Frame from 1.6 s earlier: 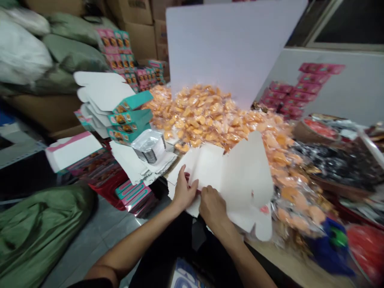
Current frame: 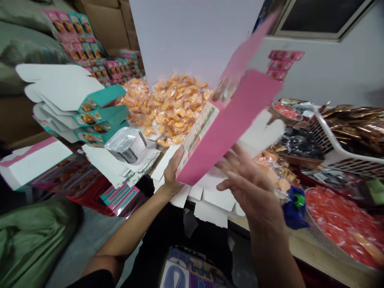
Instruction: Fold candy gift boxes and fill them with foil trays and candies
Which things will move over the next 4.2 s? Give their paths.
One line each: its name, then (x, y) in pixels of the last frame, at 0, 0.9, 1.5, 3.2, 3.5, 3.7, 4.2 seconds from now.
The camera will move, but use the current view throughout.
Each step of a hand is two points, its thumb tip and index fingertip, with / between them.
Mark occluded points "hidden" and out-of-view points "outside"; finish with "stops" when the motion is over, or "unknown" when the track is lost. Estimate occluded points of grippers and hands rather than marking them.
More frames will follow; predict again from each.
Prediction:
pink cardboard gift box: (225, 128) (197, 157) (195, 155) hidden hidden hidden (310, 125)
left hand: (195, 170)/(188, 158) (182, 163)/(186, 156) (191, 166)/(174, 146) (174, 181)/(175, 169) (177, 164)/(177, 155) (167, 162)/(169, 158) (167, 165)/(164, 161)
right hand: (221, 170)/(220, 140) (215, 166)/(217, 173) (190, 177)/(192, 153) unknown

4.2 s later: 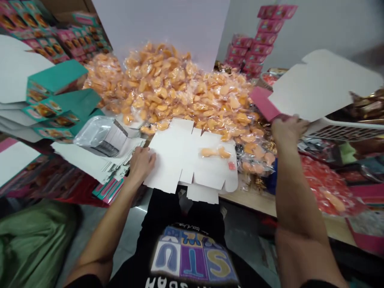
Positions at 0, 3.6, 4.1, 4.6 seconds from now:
pink cardboard gift box: (297, 96) (288, 99) stops
pink cardboard gift box: (191, 158) (181, 159) (193, 151) (200, 164)
left hand: (153, 154)/(150, 150) (151, 149)/(153, 141) (158, 143)/(157, 141) (174, 176)/(177, 145)

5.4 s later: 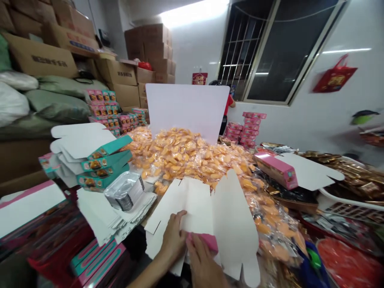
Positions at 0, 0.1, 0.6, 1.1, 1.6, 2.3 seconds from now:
pink cardboard gift box: (215, 220) (212, 222) (221, 216) (223, 212) (221, 202) (200, 241)
left hand: (183, 233)/(185, 215) (185, 226)/(176, 211) (206, 254)/(197, 240) (205, 236)/(201, 244) (183, 211)/(182, 194) (183, 224)/(187, 210)
right hand: (201, 266)/(187, 247) (196, 253)/(185, 242) (200, 253)/(190, 248) (201, 241)/(191, 240) (229, 233)/(219, 228) (210, 234)/(220, 250)

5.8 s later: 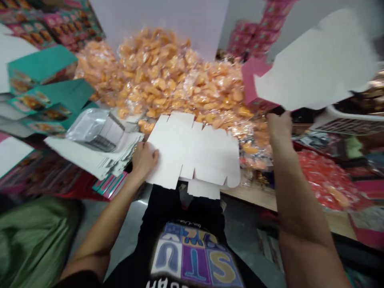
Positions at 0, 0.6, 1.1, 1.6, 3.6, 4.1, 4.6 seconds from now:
left hand: (153, 156)/(148, 152) (147, 156)/(145, 156) (144, 155)/(145, 156) (149, 149)/(145, 148) (173, 154)/(169, 150) (167, 171)/(171, 144) (163, 158)/(162, 166)

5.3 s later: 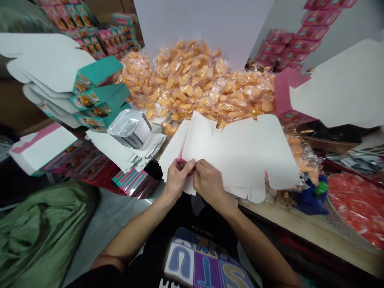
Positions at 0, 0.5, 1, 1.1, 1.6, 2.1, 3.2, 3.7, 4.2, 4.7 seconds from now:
pink cardboard gift box: (231, 156) (268, 127) (254, 110) (248, 101) (207, 149) (207, 144) (204, 154) (211, 134) (314, 50) hidden
left hand: (194, 160)/(187, 162) (208, 163)/(194, 148) unknown
right hand: (197, 169)/(191, 170) (209, 162)/(201, 152) (224, 159)/(219, 131) (256, 149)/(254, 111) (229, 148)/(241, 157) (222, 154)/(224, 152) unknown

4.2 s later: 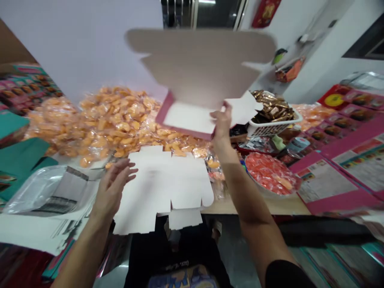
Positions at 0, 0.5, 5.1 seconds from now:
pink cardboard gift box: (195, 92) hidden (208, 109)
pink cardboard gift box: (162, 186) (162, 186) (165, 175)
left hand: (132, 168)/(130, 163) (123, 193)/(120, 189) (138, 208)/(139, 184)

